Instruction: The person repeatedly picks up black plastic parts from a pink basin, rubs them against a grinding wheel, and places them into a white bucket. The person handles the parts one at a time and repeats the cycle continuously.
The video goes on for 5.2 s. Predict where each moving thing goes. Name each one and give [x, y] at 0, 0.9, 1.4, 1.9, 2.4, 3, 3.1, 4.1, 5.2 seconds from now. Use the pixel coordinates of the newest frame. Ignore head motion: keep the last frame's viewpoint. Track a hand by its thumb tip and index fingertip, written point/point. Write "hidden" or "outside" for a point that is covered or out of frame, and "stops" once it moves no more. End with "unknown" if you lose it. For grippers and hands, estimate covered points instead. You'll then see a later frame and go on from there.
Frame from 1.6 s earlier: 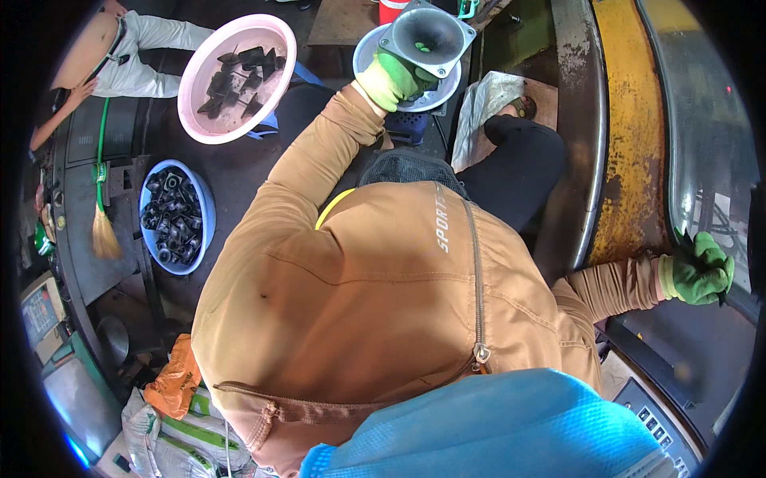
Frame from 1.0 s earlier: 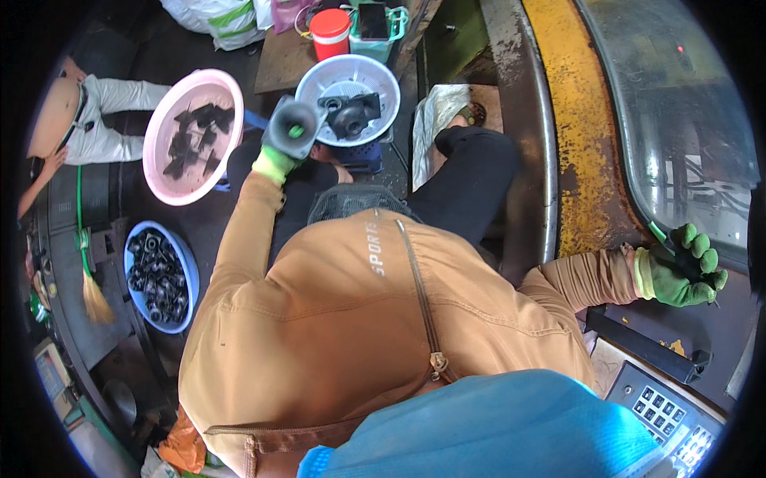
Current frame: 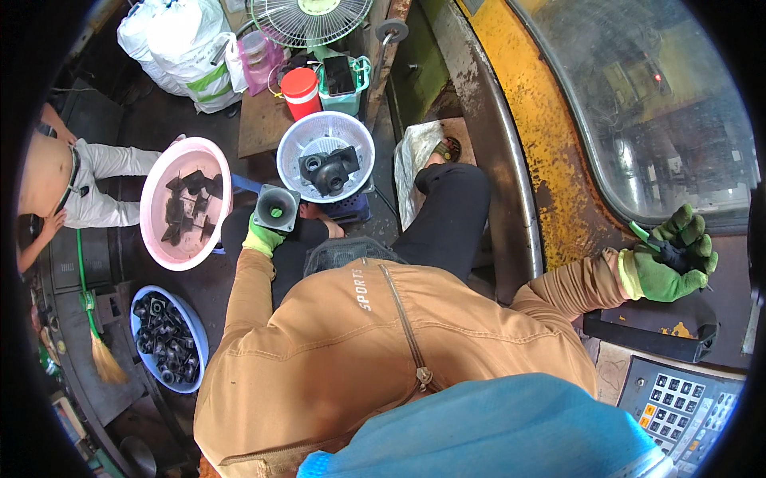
black plastic horn with square flange: [276, 209] hidden hidden [306, 152] [329, 145] [362, 170] [364, 169] [352, 193] [359, 216]
green and black trimming knife: [667, 251] [667, 248] [662, 244] [615, 193] [384, 158] hidden hidden hidden hidden
right hand: [702, 285]/[708, 256] [699, 281]/[707, 251] [699, 277]/[707, 250] [654, 202]/[651, 180] [354, 165]/[364, 129] [370, 188]/[361, 159] [370, 184]/[360, 156] [337, 214]/[331, 172] [345, 235]/[326, 194]

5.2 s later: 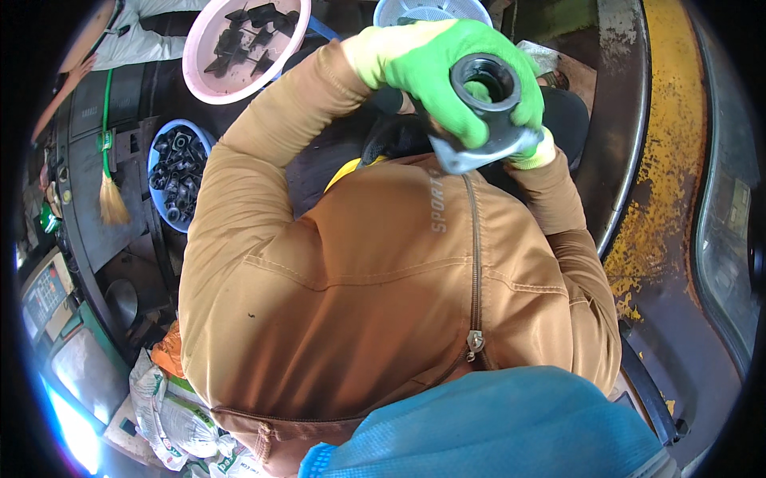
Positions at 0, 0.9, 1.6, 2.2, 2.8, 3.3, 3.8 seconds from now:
black plastic horn with square flange: [483, 108] [517, 66] [493, 21] [496, 32] outside [447, 63] [452, 64]
left hand: [470, 148]/[525, 116] [532, 92]/[549, 37] [491, 52]/outside [511, 62]/[517, 15] outside [453, 68]/[458, 45] [468, 82]/[475, 50]
right hand: [447, 119]/[444, 63] [446, 102]/[472, 32] [448, 34]/[451, 0] [453, 57]/[460, 19] [469, 21]/[481, 9] [463, 58]/[467, 45] [471, 60]/[480, 49]

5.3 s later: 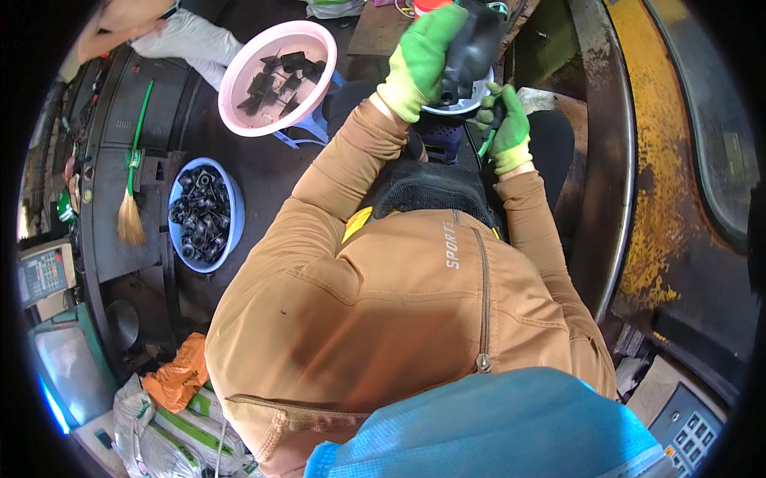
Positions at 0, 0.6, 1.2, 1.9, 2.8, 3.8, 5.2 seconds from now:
black plastic horn with square flange: [472, 43] [450, 64] [428, 59] [273, 206] hidden hidden hidden
green and black trimming knife: [494, 124] [466, 128] [463, 121] [547, 72] hidden hidden hidden
left hand: [484, 39]/[465, 4] [465, 71]/[427, 7] [444, 66]/[429, 41] [257, 206]/[268, 200] [227, 201]/[231, 199] [412, 97]/[422, 99] [431, 64]/[435, 72]
right hand: [507, 88]/[489, 86] [473, 74]/[463, 69] [461, 80]/[454, 70] [550, 47]/[550, 53] [608, 76]/[598, 81] [574, 171]/[611, 138] [542, 82]/[606, 65]

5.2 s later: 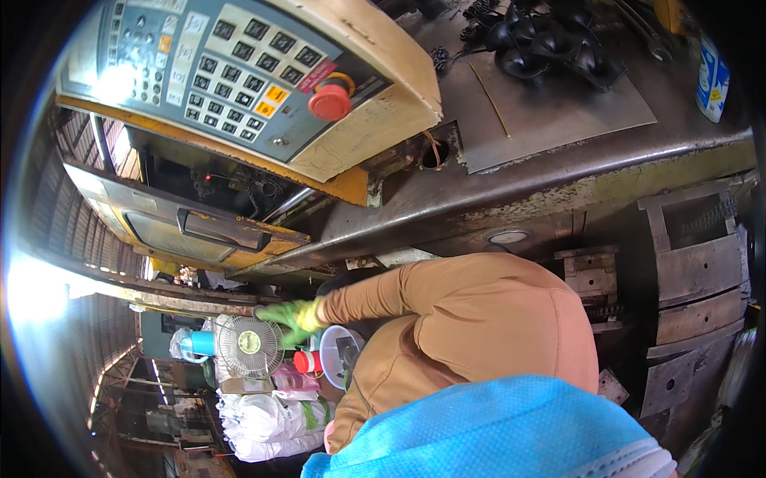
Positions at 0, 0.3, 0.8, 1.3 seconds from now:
left hand: [331, 371]/[339, 367] [327, 377]/[334, 373] [333, 381]/[339, 375] [360, 383]/[361, 377]
right hand: [285, 342]/[261, 310] [310, 363]/[310, 353] [314, 351]/[323, 360] [341, 341]/[348, 348]

